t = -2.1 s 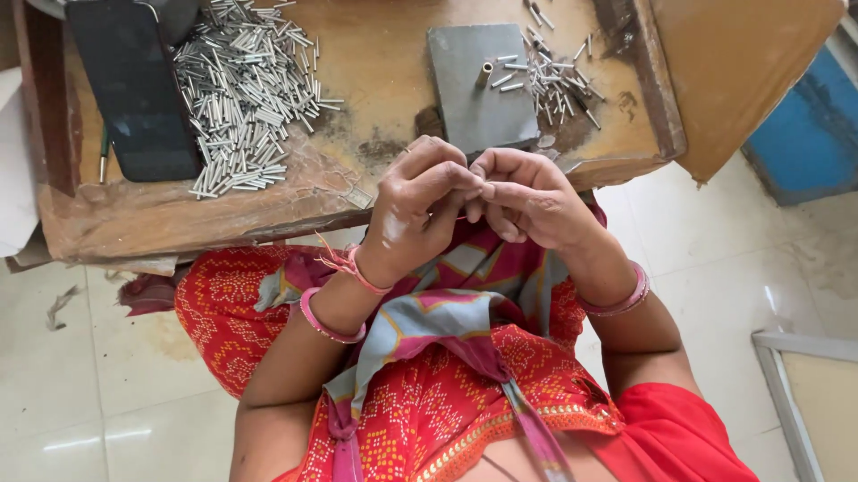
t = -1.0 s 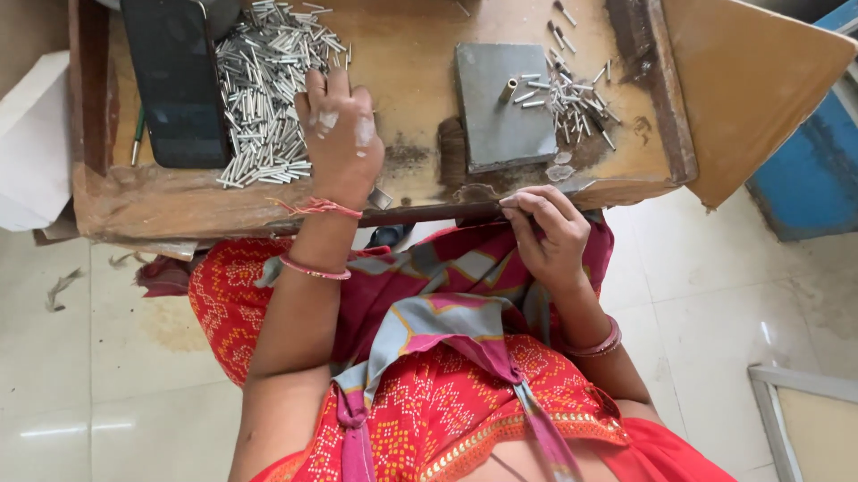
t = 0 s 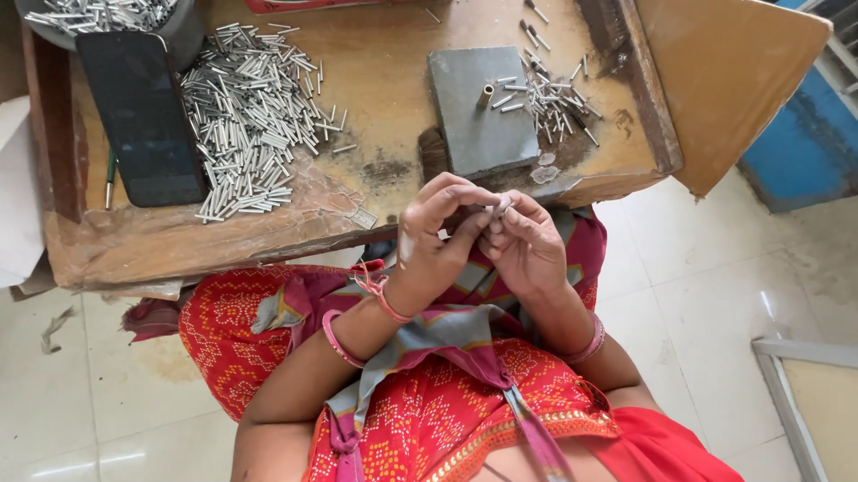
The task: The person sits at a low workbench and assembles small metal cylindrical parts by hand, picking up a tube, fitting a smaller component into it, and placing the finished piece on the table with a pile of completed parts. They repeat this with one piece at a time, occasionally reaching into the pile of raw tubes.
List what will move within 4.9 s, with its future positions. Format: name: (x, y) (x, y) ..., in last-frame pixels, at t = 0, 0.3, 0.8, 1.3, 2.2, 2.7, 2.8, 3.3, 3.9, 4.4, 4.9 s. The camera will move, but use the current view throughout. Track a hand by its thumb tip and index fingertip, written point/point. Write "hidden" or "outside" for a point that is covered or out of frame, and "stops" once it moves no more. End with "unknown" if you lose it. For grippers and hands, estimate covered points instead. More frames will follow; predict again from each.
left hand: (481, 215)/(493, 201) (481, 233)/(498, 212) (488, 245)/(496, 216) (493, 252)/(509, 219) (494, 242)/(513, 219) (494, 234)/(508, 220) stops
right hand: (515, 210)/(505, 208) (508, 214)/(498, 214) (510, 237)/(500, 219) (509, 245)/(500, 235) (510, 234)/(509, 227) (505, 238)/(506, 231) (504, 238)/(506, 229) (503, 237)/(502, 228) stops

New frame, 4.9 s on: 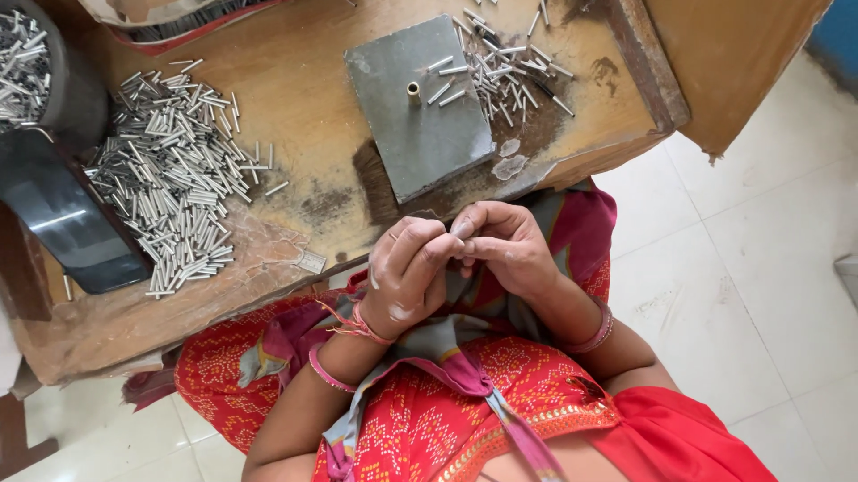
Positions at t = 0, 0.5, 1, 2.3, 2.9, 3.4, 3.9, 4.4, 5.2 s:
small silver metal tube: hidden hidden (451, 244) (454, 252) (457, 255) (455, 256) (456, 257) (460, 258) (463, 260)
left hand: (447, 247)/(451, 235) (441, 271)/(447, 247) (444, 249)/(436, 243) (453, 262)/(440, 263) (457, 268)/(443, 265) (460, 266)/(446, 263) (461, 265)/(446, 262) stops
right hand: (469, 241)/(465, 233) (469, 254)/(461, 246) (478, 248)/(475, 244) (466, 255)/(462, 250) (467, 260)/(464, 252) (466, 260)/(464, 252) (470, 260)/(467, 253) stops

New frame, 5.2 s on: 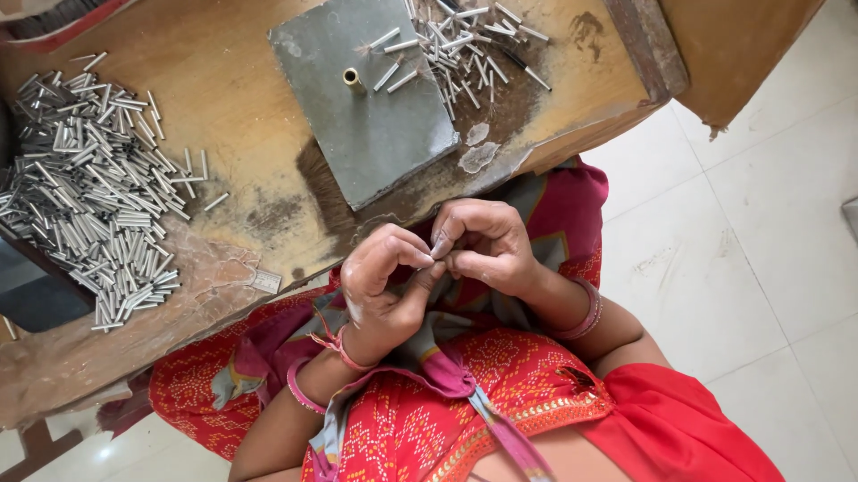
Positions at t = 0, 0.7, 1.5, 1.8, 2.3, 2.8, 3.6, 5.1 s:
small silver metal tube: (437, 260) (435, 268) (444, 258) (435, 260) (443, 265) (447, 260) (450, 251) (412, 297)
left hand: (439, 263)/(423, 264) (439, 275)/(426, 270) (434, 264)/(430, 277) (429, 266)/(424, 277) (437, 272)/(427, 281) (442, 273)/(429, 277) (443, 261)/(432, 261) (397, 314)/(403, 313)
right hand: (453, 258)/(444, 255) (464, 265)/(456, 262) (447, 266)/(442, 253) (446, 265)/(439, 259) (447, 271)/(438, 253) (451, 260)/(446, 255) (453, 257)/(441, 241) (426, 287)/(424, 287)

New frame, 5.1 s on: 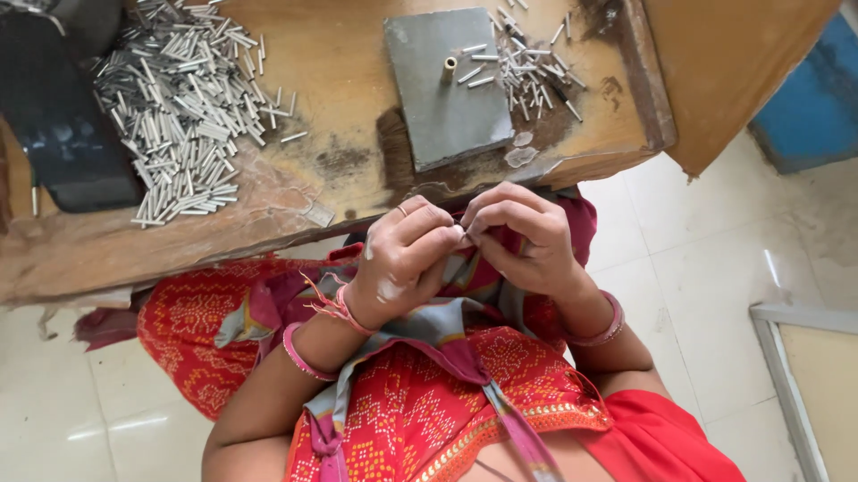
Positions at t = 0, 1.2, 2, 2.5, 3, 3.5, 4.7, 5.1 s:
small silver metal tube: (464, 233) (403, 203) (452, 106) hidden hidden hidden hidden hidden
left hand: (445, 249)/(458, 239) (400, 205)/(387, 212) (394, 133)/(387, 130) (387, 61)/(385, 58) (351, 50)/(361, 60) (384, 116)/(374, 108) (312, 129)/(307, 120) (386, 142)/(388, 133)
right hand: (474, 232)/(477, 226) (410, 202)/(416, 192) (474, 101)/(469, 106) (393, 171)/(385, 151) (391, 119)/(388, 104) (390, 108)/(390, 96) (459, 176)/(456, 173) (447, 168)/(451, 164)

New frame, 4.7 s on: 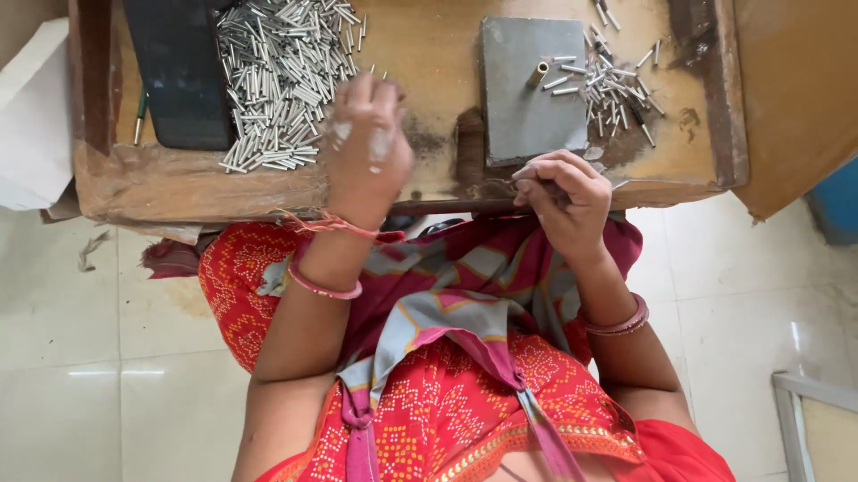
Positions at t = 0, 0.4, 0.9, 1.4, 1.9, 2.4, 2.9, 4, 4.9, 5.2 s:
small silver metal tube: hidden hidden hidden (555, 183) (536, 194) (535, 188) (529, 188) (515, 201) (492, 220) (486, 207)
left hand: (395, 109)/(393, 99) (468, 132)/(473, 123) (516, 183)/(532, 161) (520, 189)/(533, 182) (521, 199)/(510, 194) (519, 200)/(511, 194) (523, 199)/(514, 193) (525, 211)/(509, 218) (531, 230)/(510, 226) (522, 212)/(506, 222)
right hand: (525, 179)/(525, 174) (516, 169)/(522, 165) (541, 175)/(533, 177) (548, 192)/(550, 183) (547, 198)/(549, 191) (535, 198)/(537, 189) (535, 199)/(545, 181) (537, 212)/(547, 213) (541, 227)/(549, 220) (525, 213)/(534, 212)

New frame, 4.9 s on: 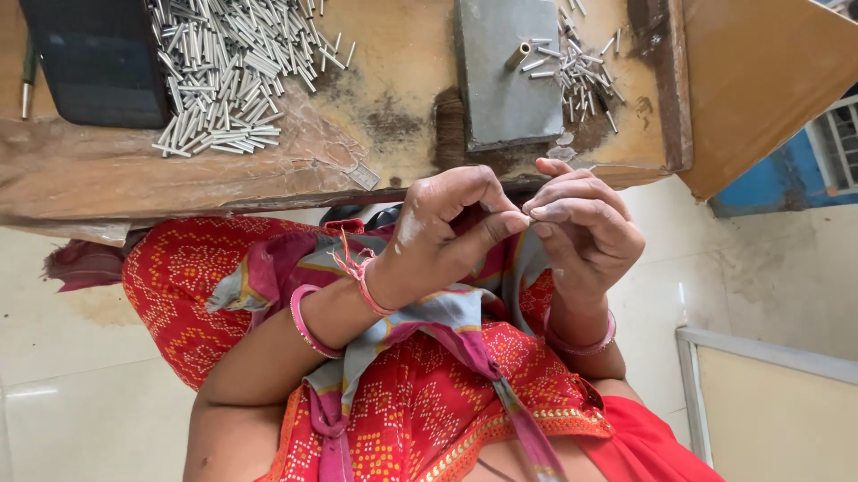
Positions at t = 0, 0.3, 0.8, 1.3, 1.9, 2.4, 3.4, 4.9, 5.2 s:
small silver metal tube: (528, 218) (514, 198) hidden hidden hidden hidden hidden hidden hidden
left hand: (522, 221)/(499, 216) (508, 201)/(491, 212) (496, 190)/(470, 185) (451, 153)/(449, 78) (399, 41)/(424, 43) (429, 126)/(426, 106) (481, 184)/(482, 180) (331, 48)/(330, 34) (349, 94)/(365, 78)
right hand: (531, 217)/(540, 211) (514, 202)/(525, 201) (501, 174)/(504, 170) (520, 117)/(532, 102) (444, 120)/(440, 103) (447, 120)/(449, 107) (494, 189)/(507, 177) (481, 169)/(486, 163) (478, 175)/(483, 168)

